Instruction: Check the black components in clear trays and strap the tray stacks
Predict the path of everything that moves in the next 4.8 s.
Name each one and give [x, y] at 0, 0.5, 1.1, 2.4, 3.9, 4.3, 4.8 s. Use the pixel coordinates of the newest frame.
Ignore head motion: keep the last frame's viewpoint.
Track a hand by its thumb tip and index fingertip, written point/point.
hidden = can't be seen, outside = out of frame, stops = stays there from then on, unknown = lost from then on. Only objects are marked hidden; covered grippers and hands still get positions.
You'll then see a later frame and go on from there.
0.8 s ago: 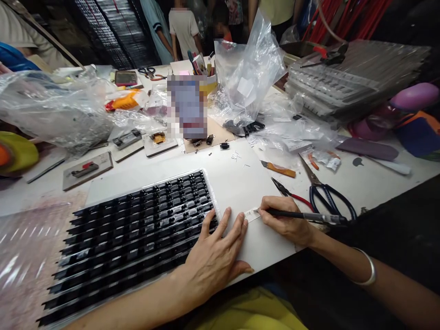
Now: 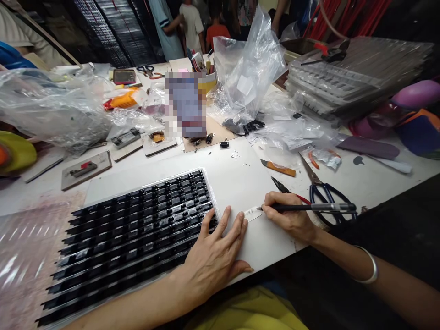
black pen: [308, 207] [304, 215] [305, 214] [306, 214] [315, 209] [302, 220] [291, 224]
right hand: [265, 207]/[270, 215] [262, 207]/[267, 217] [263, 210]/[271, 218] [264, 209]/[272, 219] [269, 202]/[271, 204] [257, 218]/[260, 223] [251, 222]/[259, 232]

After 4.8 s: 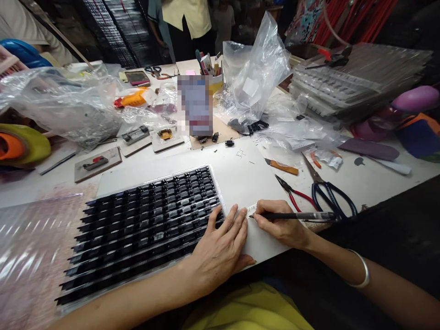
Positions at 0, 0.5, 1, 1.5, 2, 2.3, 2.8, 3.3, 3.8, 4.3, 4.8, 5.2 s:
black pen: [294, 216] [293, 223] [294, 224] [293, 222] [300, 216] [297, 217] [295, 220] [296, 221] [302, 211] [299, 217] stops
right hand: [256, 214]/[264, 224] [256, 216]/[263, 227] [255, 215]/[262, 226] [254, 214]/[262, 225] [258, 212]/[265, 220] [257, 214]/[264, 223] [256, 214]/[263, 224] [257, 213]/[264, 224] [262, 210]/[269, 217] [260, 214]/[267, 222] stops

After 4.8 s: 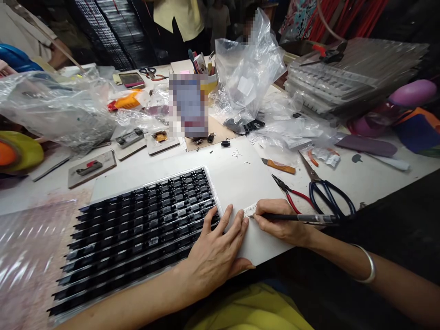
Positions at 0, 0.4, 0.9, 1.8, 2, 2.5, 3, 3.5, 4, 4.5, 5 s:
black pen: [296, 217] [297, 217] [302, 203] [297, 215] [297, 217] [290, 215] [286, 201] [307, 213] [303, 206] [307, 215] [306, 213]
right hand: [257, 216]/[265, 224] [257, 213]/[266, 222] [262, 208]/[269, 216] [259, 214]/[268, 223] [260, 215]/[270, 222] [262, 214]/[274, 220] [264, 210]/[270, 212] [267, 215]/[270, 217] [267, 210]/[273, 218] stops

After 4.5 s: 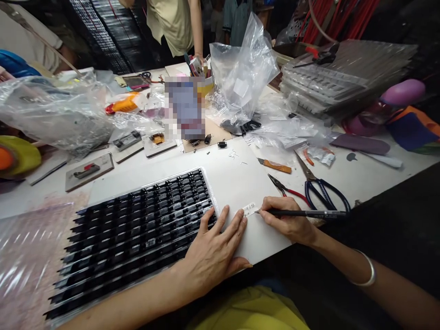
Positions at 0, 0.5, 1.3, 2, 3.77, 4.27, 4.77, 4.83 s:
black pen: [302, 214] [302, 212] [270, 173] stops
small white paper label: [250, 209] [250, 209] [250, 209] [250, 199] [188, 234] [193, 234] [197, 234] [191, 236]
left hand: [250, 262]/[248, 222] [250, 263]/[247, 222] [251, 270]/[245, 223] [212, 241]/[210, 215] outside outside outside unknown
right hand: [261, 211]/[267, 219] [261, 211]/[267, 219] [268, 179]/[273, 179] [257, 200]/[260, 200] [199, 263]/[188, 242] unknown

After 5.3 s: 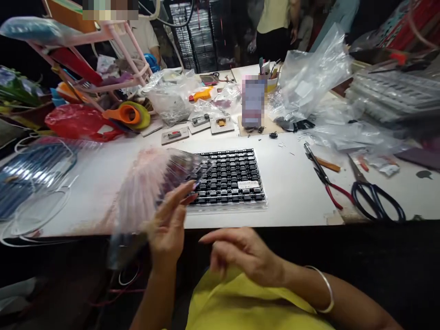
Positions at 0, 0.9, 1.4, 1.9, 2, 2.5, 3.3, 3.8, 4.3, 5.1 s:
small white paper label: [248, 185] [248, 185] [248, 185] [248, 185] [248, 185] [248, 185] hidden hidden hidden [279, 216]
clear tray of black components: [220, 178] [220, 178] [220, 178] [220, 178] [220, 178] [220, 178] [220, 178] [220, 178] [220, 178] [232, 214]
clear ribbed plastic tray lid: [155, 192] [218, 172] [215, 174] [217, 185] [214, 184] [211, 178] [217, 180] [215, 179] [213, 177] [232, 211]
left hand: [183, 203]/[188, 188] [114, 200]/[123, 189] [156, 177]/[156, 169] [163, 178]/[162, 170] [165, 177]/[164, 169] [165, 169]/[162, 163] [199, 178]/[195, 160] [198, 171]/[194, 158] [218, 173]/[214, 155] [170, 219]/[181, 202]
right hand: [220, 242]/[201, 237] [255, 178]/[246, 182] [266, 187]/[263, 197] [270, 188]/[269, 184] [263, 186]/[263, 177] [260, 167]/[260, 157] [241, 174]/[240, 159] [230, 183]/[223, 168] [224, 177]/[222, 159] [292, 215]/[277, 198]

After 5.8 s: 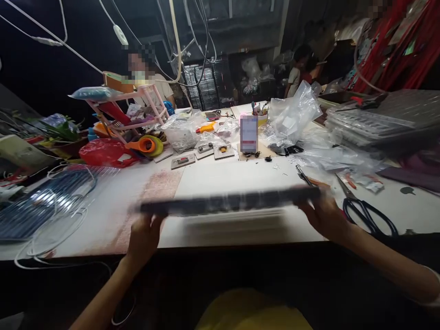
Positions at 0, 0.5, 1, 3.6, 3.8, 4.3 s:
small white paper label: hidden hidden hidden [346, 265] outside hidden
clear tray of black components: [232, 201] [234, 209] [232, 207] [264, 221] [343, 309] outside
clear ribbed plastic tray lid: [232, 199] [234, 211] [232, 209] [262, 221] [339, 308] outside
left hand: [161, 213]/[168, 209] [191, 193]/[187, 188] [215, 198]/[212, 185] [242, 215]/[235, 208] [307, 277]/[292, 259] outside/[405, 308]
right hand: [297, 200]/[284, 193] [270, 191]/[274, 184] [242, 201]/[238, 186] [358, 220]/[348, 231] outside outside

